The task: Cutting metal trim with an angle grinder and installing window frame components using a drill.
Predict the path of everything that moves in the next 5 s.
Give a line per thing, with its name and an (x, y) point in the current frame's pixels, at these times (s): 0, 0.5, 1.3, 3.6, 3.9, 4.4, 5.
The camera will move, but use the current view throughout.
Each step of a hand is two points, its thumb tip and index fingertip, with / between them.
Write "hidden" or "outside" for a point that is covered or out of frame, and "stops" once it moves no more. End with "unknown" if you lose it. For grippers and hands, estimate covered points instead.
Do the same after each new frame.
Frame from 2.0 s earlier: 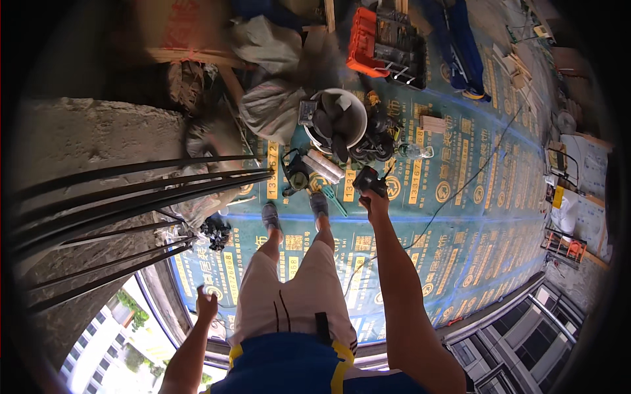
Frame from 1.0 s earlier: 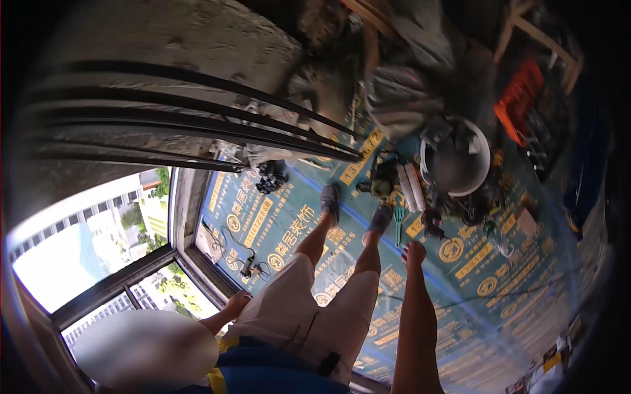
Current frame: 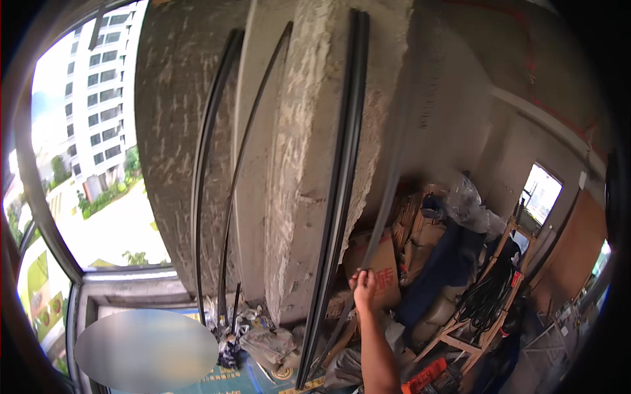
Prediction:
long dark metal trim strip: (380, 227) (387, 357) (171, 286) (71, 181) (67, 176) (66, 151) (61, 134)
left hand: (207, 385)/(200, 377) outside outside (59, 278)/(61, 281) (52, 242)/(52, 242) (52, 186)/(52, 186) (52, 190)/(52, 191)
right hand: (364, 270)/(359, 271) (447, 327)/(412, 311) unknown

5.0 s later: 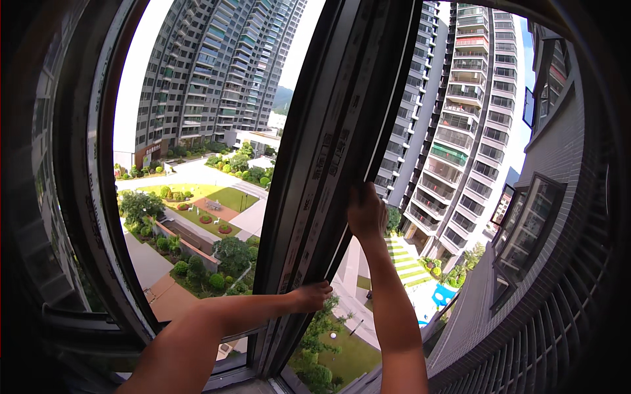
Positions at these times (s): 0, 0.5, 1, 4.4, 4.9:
long dark metal trim strip: (368, 182) (369, 178) (366, 179) (316, 294) outside
left hand: (314, 305)/(313, 303) (316, 306)/(314, 303) (320, 300)/(317, 296) (312, 316)/(306, 315) outside

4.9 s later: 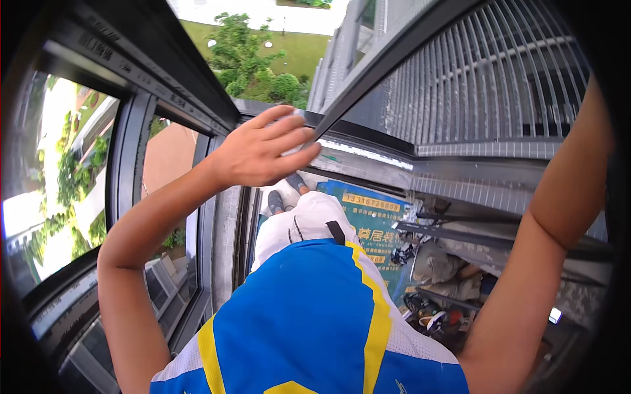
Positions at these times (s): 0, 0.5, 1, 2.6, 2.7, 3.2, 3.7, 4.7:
long dark metal trim strip: (403, 216) (496, 361) (477, 383) (526, 293) (527, 292) (545, 261) (546, 252) (515, 267)
left hand: (295, 151)/(314, 137) (266, 215)/(270, 202) (391, 232)/(396, 223) (410, 289)/(406, 284) (396, 291)/(391, 287) (398, 280)/(394, 279) (399, 275)/(394, 274) (387, 286)/(382, 284)

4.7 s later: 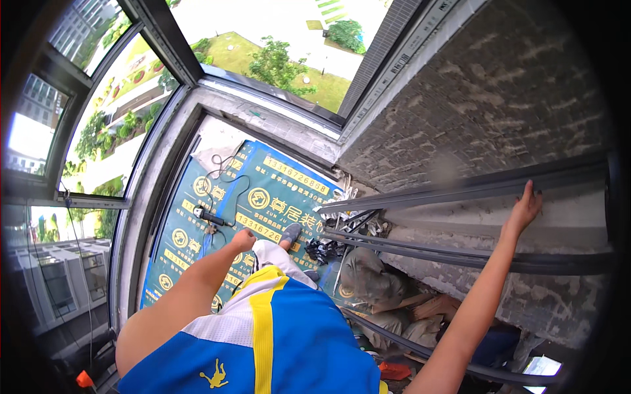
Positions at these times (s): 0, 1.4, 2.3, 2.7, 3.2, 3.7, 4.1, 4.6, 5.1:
bundle of dark metal trim strips: (483, 189) (483, 189) (483, 189) (483, 189) (483, 189) (504, 189) (504, 195) (526, 198) (475, 212)
left hand: (255, 239)/(252, 238) (249, 241)/(247, 242) (247, 231)/(246, 232) (250, 232)/(248, 233) (249, 234)/(248, 234) (254, 221)/(254, 221) (254, 222)/(253, 222) (390, 201)/(392, 196) (355, 239)/(357, 233)
right hand: (533, 183)/(537, 190) (531, 182)/(525, 194) (525, 182)/(519, 192) (525, 183)/(521, 185) (525, 180)/(524, 181) (517, 177)/(509, 192) (514, 182)/(508, 192) (509, 193)/(504, 203) (517, 200)/(510, 218)

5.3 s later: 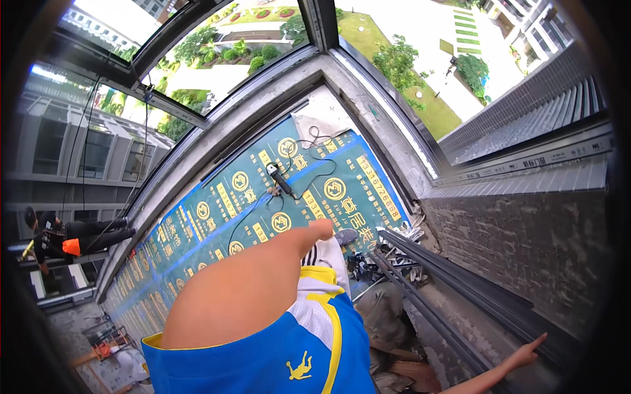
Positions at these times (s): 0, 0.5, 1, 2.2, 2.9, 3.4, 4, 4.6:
bundle of dark metal trim strips: (488, 300) (472, 291) (474, 304) (451, 382) (513, 332) (547, 316) (481, 295) (481, 295)
left hand: (331, 236)/(330, 232) (310, 229)/(307, 229) (274, 268)/(272, 267) (244, 287)/(245, 287) (274, 270)/(275, 267) (266, 272)/(266, 271) (372, 227)/(373, 221) (528, 329)/(539, 317)
right hand: (544, 337)/(537, 344) (546, 335)/(543, 333) (536, 343)/(530, 329) unknown

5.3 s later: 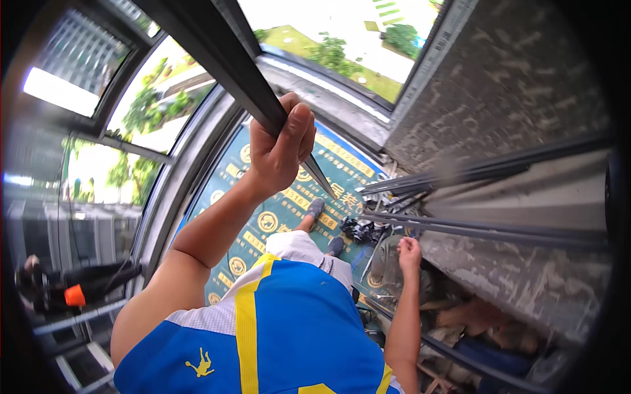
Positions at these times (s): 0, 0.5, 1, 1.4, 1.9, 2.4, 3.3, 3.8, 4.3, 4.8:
long dark metal trim strip: (264, 106) (124, 293) (140, 326) (139, 315) (211, 316) (226, 287) (192, 357) (214, 349) outside outside
green marker pen: hidden hidden hidden (306, 93) (306, 93) (306, 93) (308, 109) (259, 123) (175, 282) (194, 393)
left hand: (300, 109)/(298, 136) (121, 276)/(141, 287) (128, 318)/(142, 322) (119, 316)/(133, 319) (134, 352)/(143, 346) (135, 294)/(148, 294) (155, 368)/(177, 366) (201, 350)/(212, 335) outside/(194, 388) outside
right hand: (401, 239)/(402, 239) (356, 230)/(358, 230) (335, 230)/(339, 231) (327, 197)/(331, 198) (306, 141)/(311, 142) (310, 103)/(316, 104) (313, 112)/(317, 112) (263, 118)/(271, 120) (178, 274)/(188, 274) (192, 386)/(189, 385)

